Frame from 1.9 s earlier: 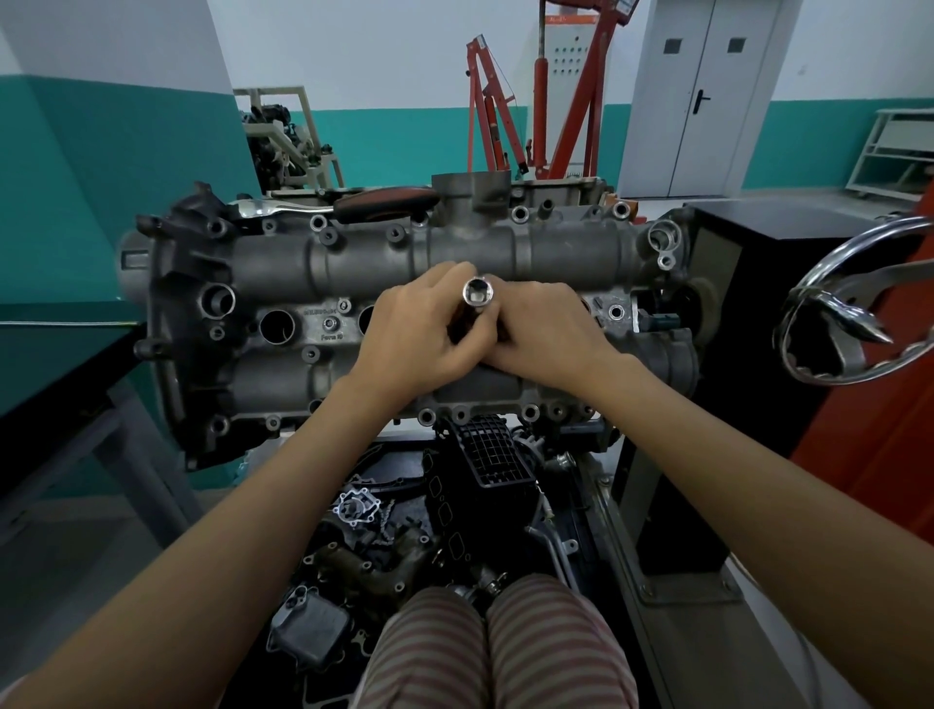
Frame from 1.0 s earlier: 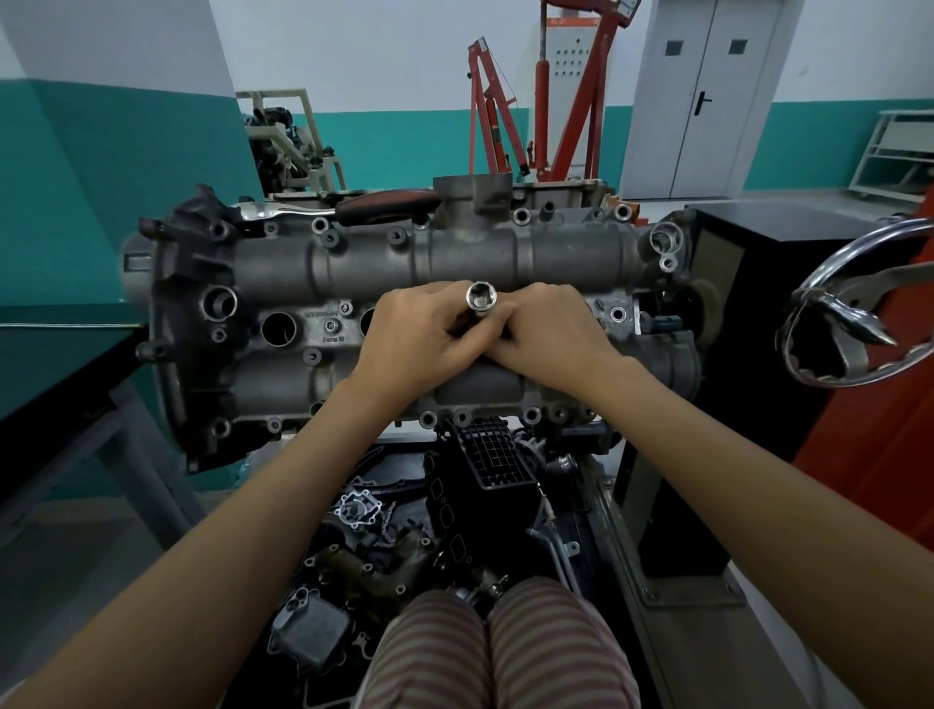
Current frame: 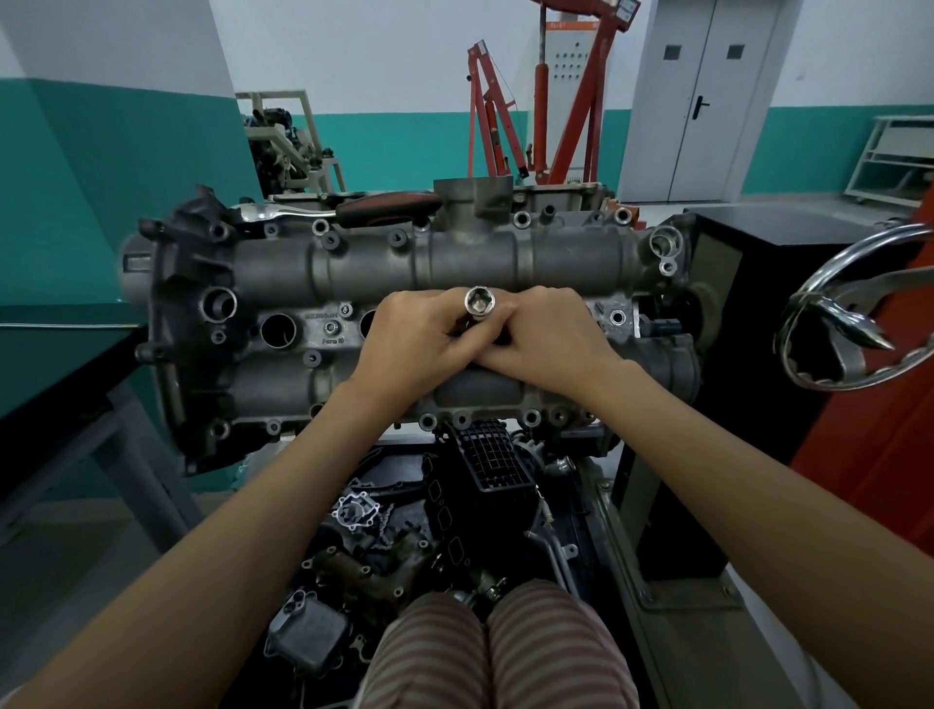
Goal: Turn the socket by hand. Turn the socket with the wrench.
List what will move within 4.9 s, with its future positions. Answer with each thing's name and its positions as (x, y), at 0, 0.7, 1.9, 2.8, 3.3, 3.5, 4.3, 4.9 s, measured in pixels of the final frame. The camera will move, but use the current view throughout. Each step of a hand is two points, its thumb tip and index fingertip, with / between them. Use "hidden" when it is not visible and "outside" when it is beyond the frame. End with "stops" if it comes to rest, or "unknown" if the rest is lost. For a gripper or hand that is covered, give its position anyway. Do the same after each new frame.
long chrome spark plug socket: (479, 304) (483, 304) (487, 298) (471, 302) (474, 302) (484, 293) (532, 344) (559, 420)
left hand: (498, 300)/(468, 331) (499, 301)/(466, 329) (501, 302)/(467, 325) (500, 296)/(458, 333) (498, 296)/(462, 322) (500, 282)/(451, 322) (539, 323)/(497, 350) (453, 305)/(481, 350)
right hand: (460, 325)/(480, 305) (462, 323)/(477, 311) (469, 317)/(484, 315) (459, 320)/(472, 316) (484, 314)/(491, 299) (540, 295)/(522, 305) (483, 314)/(480, 319) (477, 315)/(466, 342)

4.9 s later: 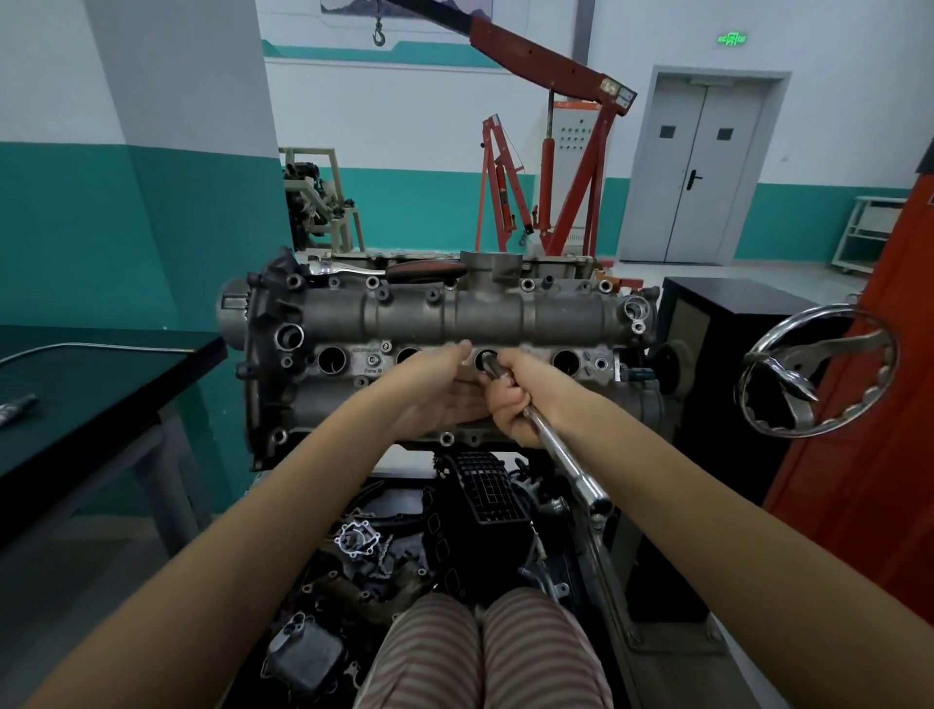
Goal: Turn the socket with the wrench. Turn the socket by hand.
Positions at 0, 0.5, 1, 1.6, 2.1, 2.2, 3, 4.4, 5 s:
long chrome spark plug socket: (552, 440) (529, 446) (498, 459) (310, 433) (77, 480) (65, 498) (80, 466) (646, 355) (598, 353)
spark plug: hidden (485, 316) (444, 302) (229, 288) (24, 375) (16, 397) outside hidden hidden
left hand: (473, 346)/(492, 382) (492, 319)/(504, 336) (441, 297)/(457, 308) (242, 315)/(247, 318) (38, 383)/(26, 381) (18, 404)/(8, 399) (13, 347)/(37, 354) (628, 356)/(637, 333) (588, 358)/(606, 317)
right hand: (491, 355)/(482, 375) (485, 318)/(481, 372) (449, 307)/(462, 370) (243, 302)/(230, 326) (34, 380)/(25, 390) (22, 401)/(10, 412) (35, 355)/(20, 366) (596, 347)/(585, 338) (565, 365)/(568, 351)

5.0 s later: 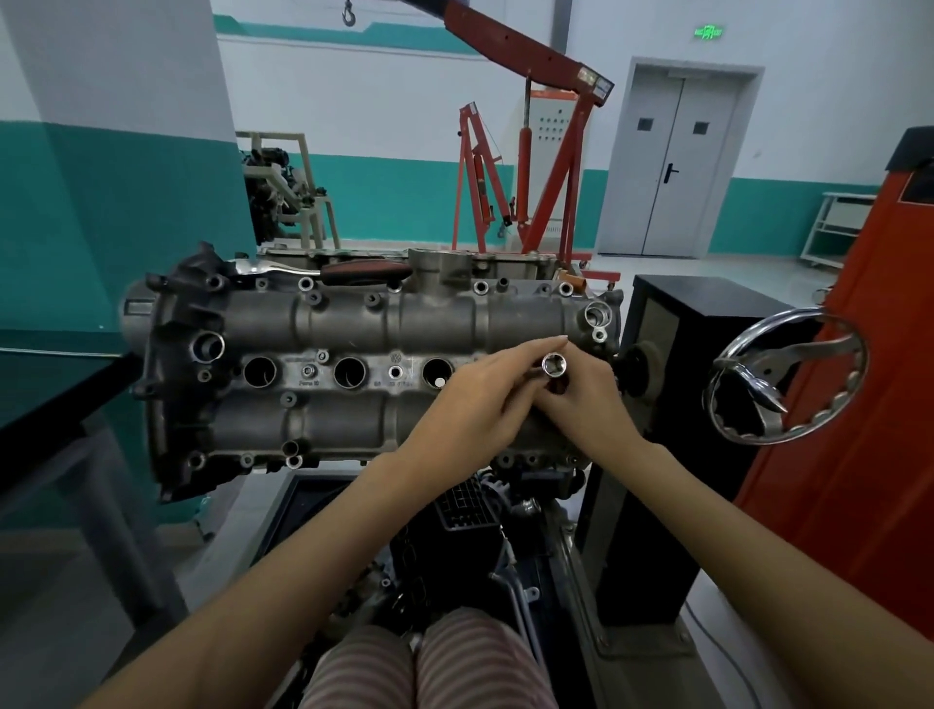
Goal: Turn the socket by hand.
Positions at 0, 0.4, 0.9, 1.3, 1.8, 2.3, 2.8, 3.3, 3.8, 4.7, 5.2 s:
left hand: (540, 374)/(561, 328) (560, 369)/(542, 355) (552, 360)/(545, 348) (559, 367)/(523, 358) (549, 366)/(505, 377) (549, 363)/(531, 362) (548, 374)/(522, 370) (555, 372)/(510, 375) (559, 372)/(509, 377) (549, 366)/(528, 377) (547, 368)/(527, 370)
right hand: (519, 379)/(524, 363) (507, 381)/(529, 371) (515, 375)/(530, 375) (524, 374)/(548, 391) (517, 378)/(532, 381) (513, 382)/(529, 371) (522, 379)/(525, 373) (521, 374)/(536, 388) (517, 375)/(541, 391) (514, 383)/(529, 381) (515, 381)/(526, 371)

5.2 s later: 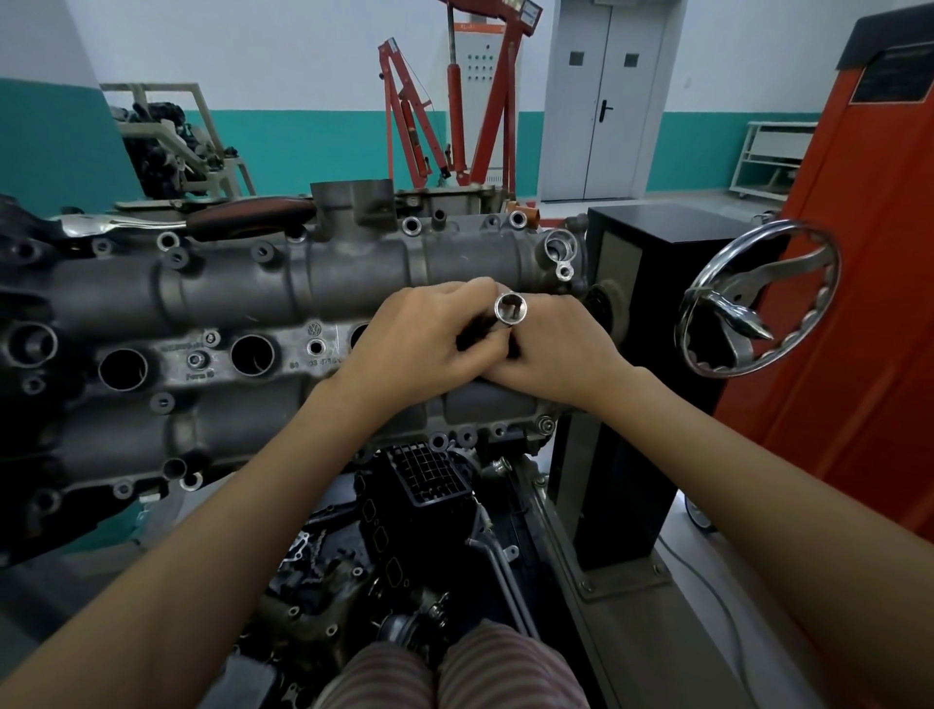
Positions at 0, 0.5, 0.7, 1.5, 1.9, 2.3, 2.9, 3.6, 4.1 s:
left hand: (506, 319)/(481, 324) (501, 318)/(477, 327) (516, 316)/(461, 340) (510, 319)/(472, 321) (522, 318)/(470, 331) (507, 313)/(496, 324) (516, 314)/(478, 330) stops
right hand: (468, 340)/(480, 326) (471, 342)/(482, 329) (471, 337)/(491, 350) (469, 339)/(478, 324) (475, 332)/(483, 340) (470, 341)/(481, 330) (469, 342)/(484, 338) stops

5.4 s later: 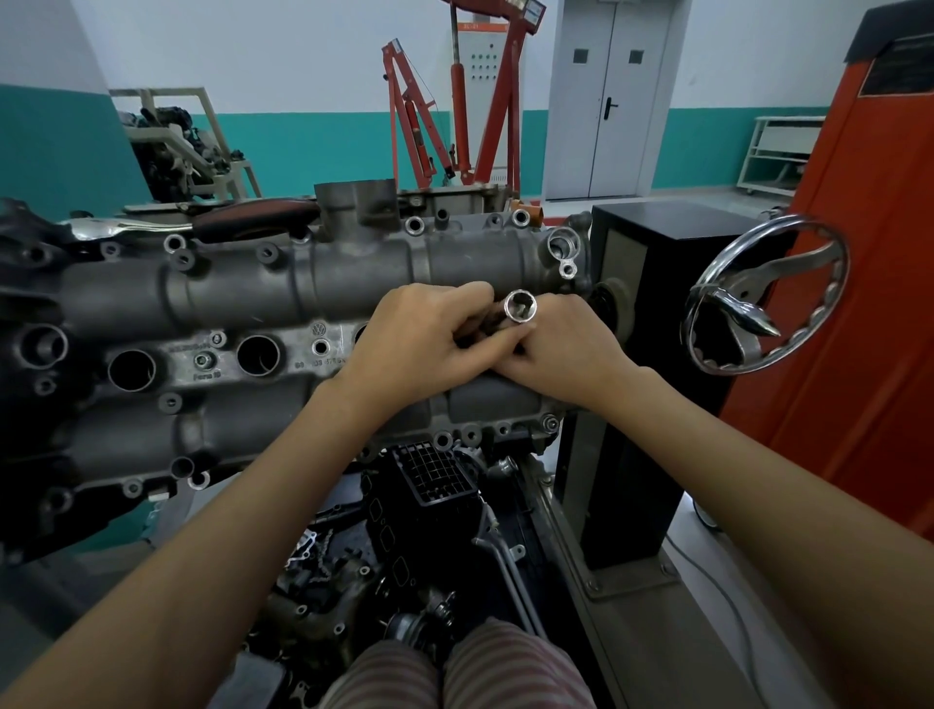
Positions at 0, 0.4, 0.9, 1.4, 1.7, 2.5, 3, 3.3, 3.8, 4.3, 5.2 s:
left hand: (523, 317)/(465, 331) (520, 317)/(484, 334) (510, 314)/(480, 326) (516, 316)/(473, 326) (526, 315)/(471, 335) (526, 318)/(462, 336) (522, 312)/(476, 333) (512, 318)/(470, 326) (526, 315)/(477, 331) (513, 310)/(474, 328) (518, 311)/(485, 327)
right hand: (477, 332)/(490, 341) (468, 341)/(482, 327) (476, 339)/(490, 334) (477, 339)/(477, 321) (471, 333)/(488, 346) (481, 335)/(484, 337) (469, 342)/(492, 344) (468, 341)/(478, 320) (477, 333)/(492, 344) (477, 338)/(502, 347) (468, 336)/(490, 331)

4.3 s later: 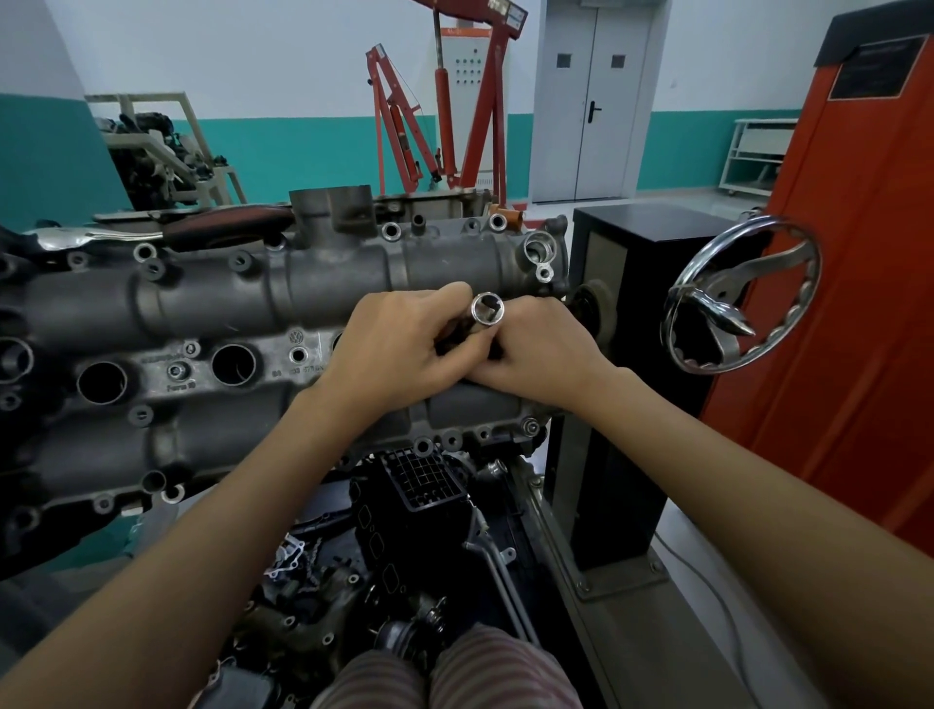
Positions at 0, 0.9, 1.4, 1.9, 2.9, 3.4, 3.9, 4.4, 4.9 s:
right hand: (455, 343)/(482, 351) (448, 341)/(470, 335) (450, 345)/(466, 332) (453, 343)/(463, 328) (459, 335)/(476, 347) (456, 341)/(469, 331) (451, 337)/(466, 328) (457, 335)/(475, 348) (451, 343)/(478, 353)

